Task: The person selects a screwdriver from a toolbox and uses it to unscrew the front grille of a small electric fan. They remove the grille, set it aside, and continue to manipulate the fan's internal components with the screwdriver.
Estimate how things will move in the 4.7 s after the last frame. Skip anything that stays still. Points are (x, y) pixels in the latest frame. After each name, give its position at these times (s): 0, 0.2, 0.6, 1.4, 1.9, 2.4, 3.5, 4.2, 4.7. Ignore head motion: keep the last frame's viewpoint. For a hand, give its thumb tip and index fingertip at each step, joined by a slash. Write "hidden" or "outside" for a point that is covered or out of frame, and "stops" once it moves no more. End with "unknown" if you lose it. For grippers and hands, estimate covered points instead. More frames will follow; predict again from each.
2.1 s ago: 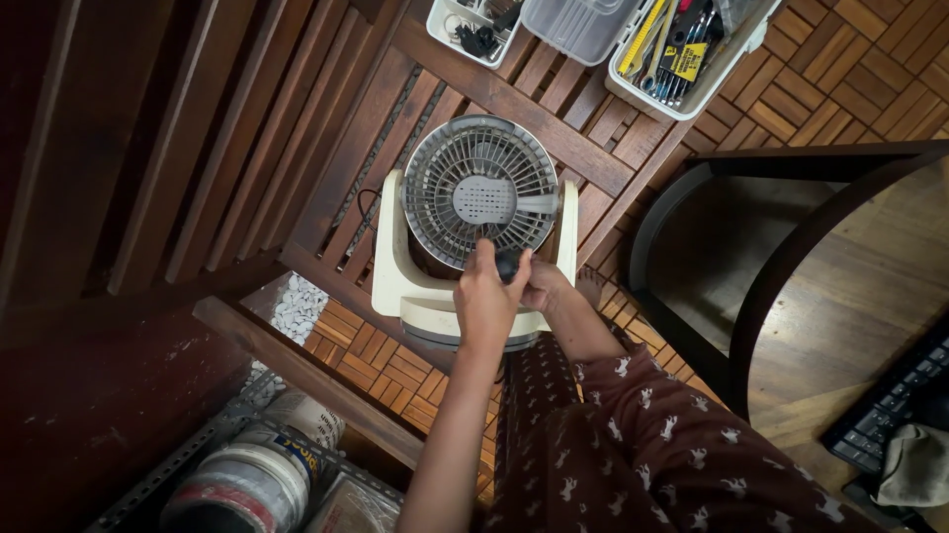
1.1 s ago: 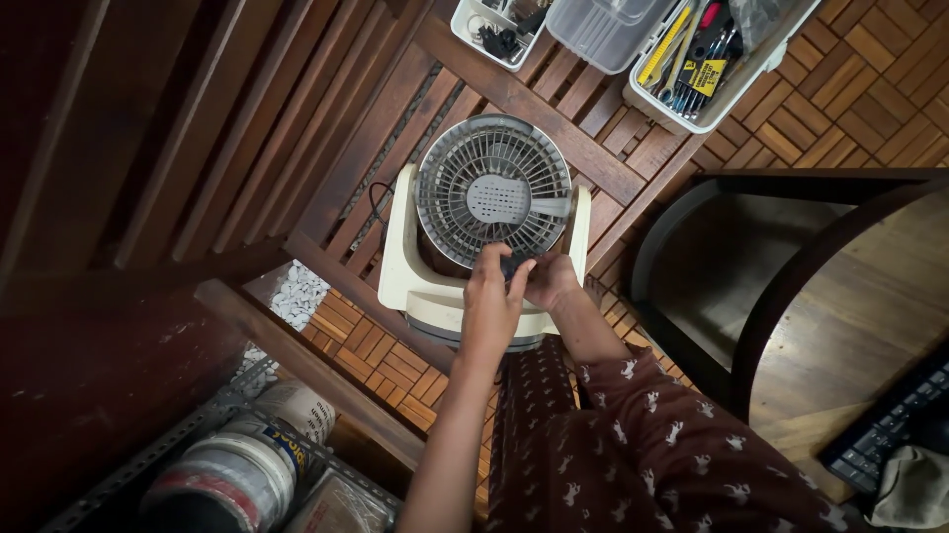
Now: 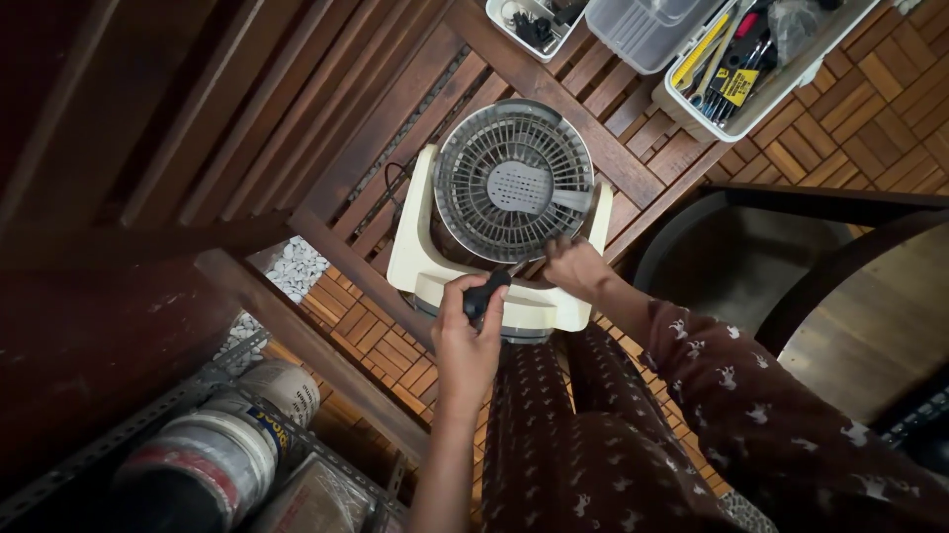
black-handled screwdriver: (497, 283) (494, 282) (486, 286) (488, 286) (482, 289) (477, 288) (881, 346) (715, 299) (555, 190)
left hand: (503, 290)/(482, 282) (501, 291)/(481, 283) (492, 296)/(474, 289) (495, 295)/(475, 286) (490, 300)/(470, 291) (482, 300)/(463, 290) (870, 347)/(861, 331) (692, 298)/(682, 286) (560, 201)/(548, 182)
right hand: (573, 268)/(567, 253) (570, 274)/(572, 274) (572, 263)/(574, 260) (576, 253)/(569, 247) (581, 257)/(570, 245) (582, 257)/(591, 254) (861, 335)/(869, 335) (876, 307)/(892, 298) (592, 203)/(597, 180)

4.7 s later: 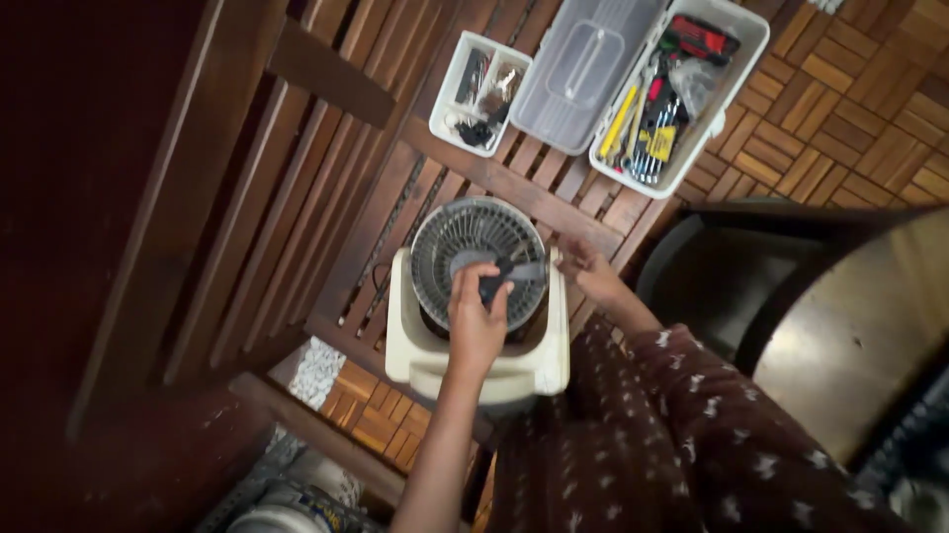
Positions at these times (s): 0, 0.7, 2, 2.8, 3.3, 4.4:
black-handled screwdriver: (501, 278) (509, 266) (522, 242) (540, 251) (530, 249) (538, 262)
left hand: (508, 287)/(493, 273) (513, 274)/(506, 257) (544, 257)/(526, 241) (543, 275)/(550, 265) (545, 246)/(509, 256) (549, 261)/(544, 228)
right hand: (559, 261)/(561, 236) (541, 251)/(533, 230) (538, 254)/(534, 232) (538, 257)/(529, 232) stops

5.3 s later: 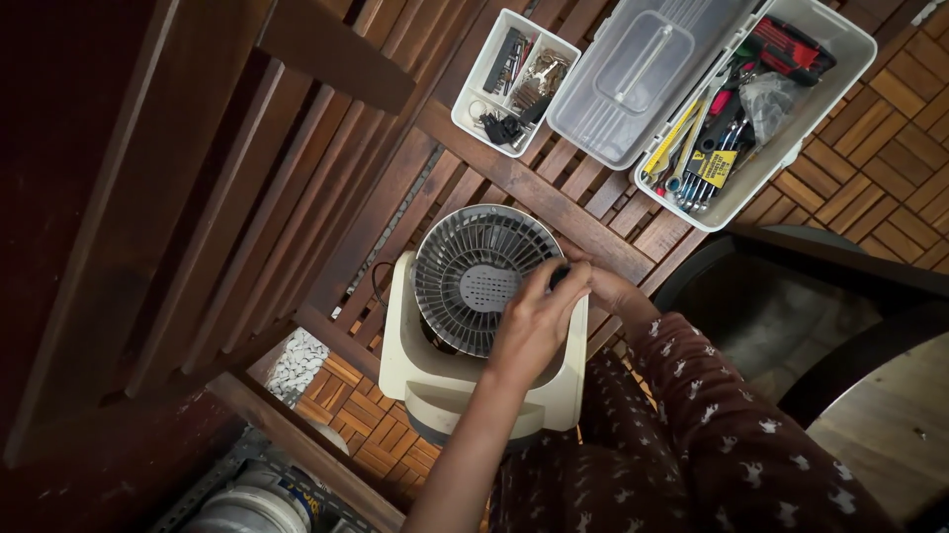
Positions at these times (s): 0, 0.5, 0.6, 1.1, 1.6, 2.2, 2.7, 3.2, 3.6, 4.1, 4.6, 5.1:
black-handled screwdriver: (559, 275) (578, 304) (552, 282) (553, 284) (554, 284) (551, 285) (553, 284) (555, 282) (559, 277) (576, 292) (563, 284) (568, 287)
left hand: (581, 292)/(582, 267) (587, 310)/(594, 274) (581, 297)/(576, 268) (576, 294)/(574, 265) (592, 289)/(576, 259) (583, 302)/(553, 284) (580, 295)/(540, 271) (567, 295)/(567, 248) (577, 295)/(568, 255) (592, 297)/(586, 258) (588, 298)/(563, 271) (580, 297)/(572, 256)
right hand: (562, 266)/(555, 241) (562, 263)/(558, 241) (565, 271)/(556, 244) (562, 270)/(553, 243) (559, 272)/(549, 251) (559, 275)/(551, 247) (562, 279)/(552, 249) (560, 276)/(552, 248) (562, 277)/(553, 250) (572, 285)/(566, 270) (567, 294)/(558, 269) (571, 291)/(558, 269)

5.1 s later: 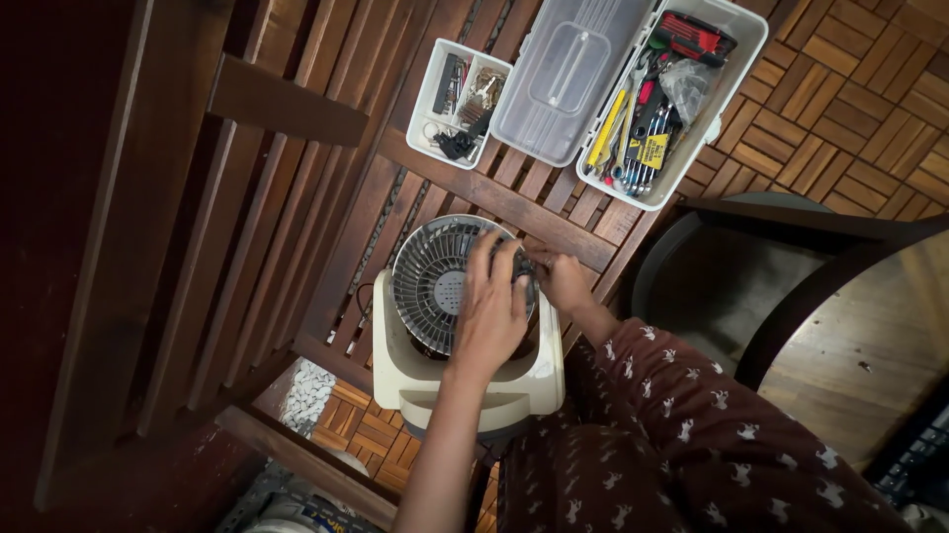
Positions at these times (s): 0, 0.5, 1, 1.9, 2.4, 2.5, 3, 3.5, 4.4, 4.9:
black-handled screwdriver: (520, 265) (513, 269) (503, 268) (486, 273) (478, 277) (478, 277) (479, 275) (480, 276) (472, 275) (465, 281)
left hand: (532, 272)/(520, 236) (529, 277)/(508, 255) (522, 273)/(490, 247) (502, 260)/(470, 258) (482, 278)/(466, 269) (481, 280)/(465, 271) (484, 282)/(467, 272) (479, 288)/(461, 278) (469, 292)/(451, 282) (466, 298)/(451, 290)
right hand: (540, 272)/(525, 252) (538, 264)/(525, 250) (540, 261)/(526, 251) (539, 260)/(528, 249) (539, 260)/(529, 250) (538, 259)/(530, 250) (538, 255)/(532, 246) (555, 256)/(524, 248) (567, 245)/(566, 239) (548, 240)/(541, 232)

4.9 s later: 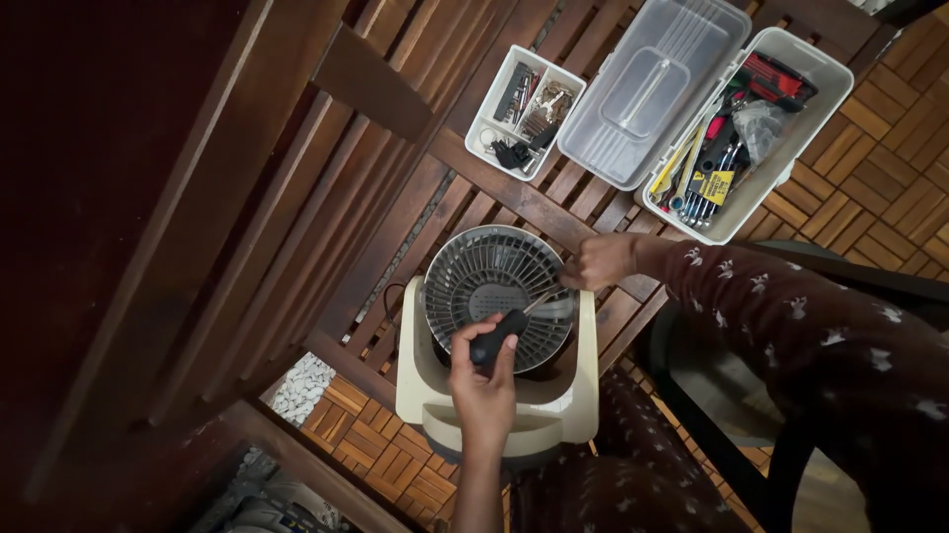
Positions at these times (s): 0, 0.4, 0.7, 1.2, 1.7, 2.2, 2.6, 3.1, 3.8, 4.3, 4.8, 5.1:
black-handled screwdriver: (513, 321) (512, 318) (507, 318) (504, 316) (523, 303) (528, 296) (529, 296) (536, 295) (512, 308) (517, 319) (572, 370) (722, 422)
small metal screw: hidden hidden hidden hidden hidden hidden hidden hidden hidden (546, 282) (610, 328) (830, 398)
left hand: (513, 339)/(497, 329) (508, 335)/(493, 324) (504, 335)/(489, 324) (499, 332)/(483, 322) (533, 314)/(515, 302) (536, 310)/(518, 297) (539, 308)/(519, 295) (547, 305)/(530, 282) (509, 301)/(493, 318) (512, 319)/(496, 336) (550, 375)/(530, 379) (694, 419)/(666, 415)
right hand: (583, 280)/(576, 272) (579, 276)/(581, 269) (581, 278)/(582, 271) (574, 274)/(564, 266) (571, 277)/(560, 264) (564, 277)/(558, 266) (563, 275)/(555, 265) (567, 280)/(557, 273) (556, 285)/(546, 277) (555, 287)/(549, 280) (630, 334)/(618, 325) (843, 406)/(844, 396)

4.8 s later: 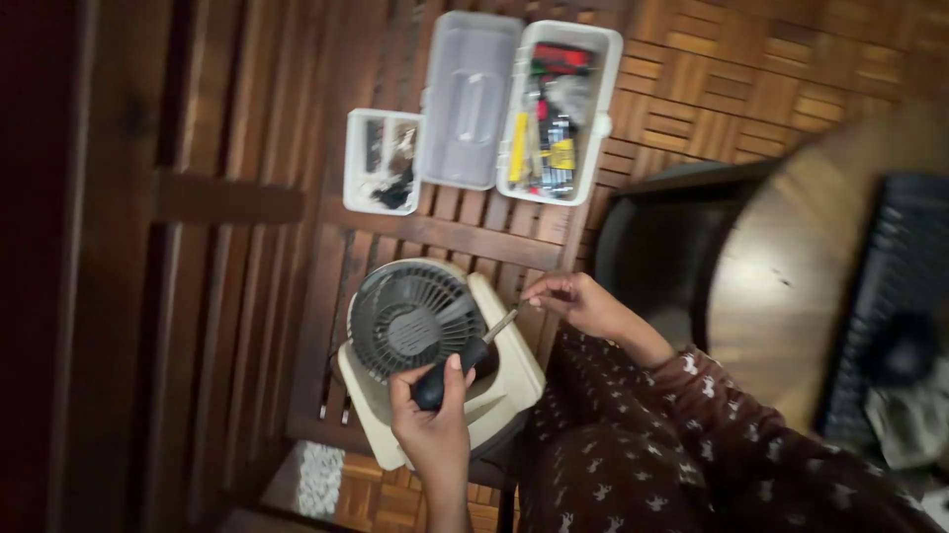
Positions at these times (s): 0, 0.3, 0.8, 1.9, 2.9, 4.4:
black-handled screwdriver: (473, 351) (601, 349) (751, 338) (798, 343) (774, 401) (454, 363)
black keyboard: (894, 303) (894, 303) (894, 303) (889, 321) outside (431, 17)
black computer mouse: (899, 349) (899, 349) (899, 349) (898, 357) outside hidden
small metal screw: (523, 302) (721, 293) (801, 310) (825, 358) hidden hidden
left hand: (453, 362)/(440, 372) (574, 355)/(556, 360) (732, 343)/(707, 347) (786, 357)/(756, 355) (796, 456)/(781, 415) (500, 352)/(487, 340)
right hand: (536, 301)/(525, 297) (727, 297)/(726, 288) (822, 323)/(826, 310) (828, 368)/(948, 340) (913, 434)/outside (387, 23)/outside

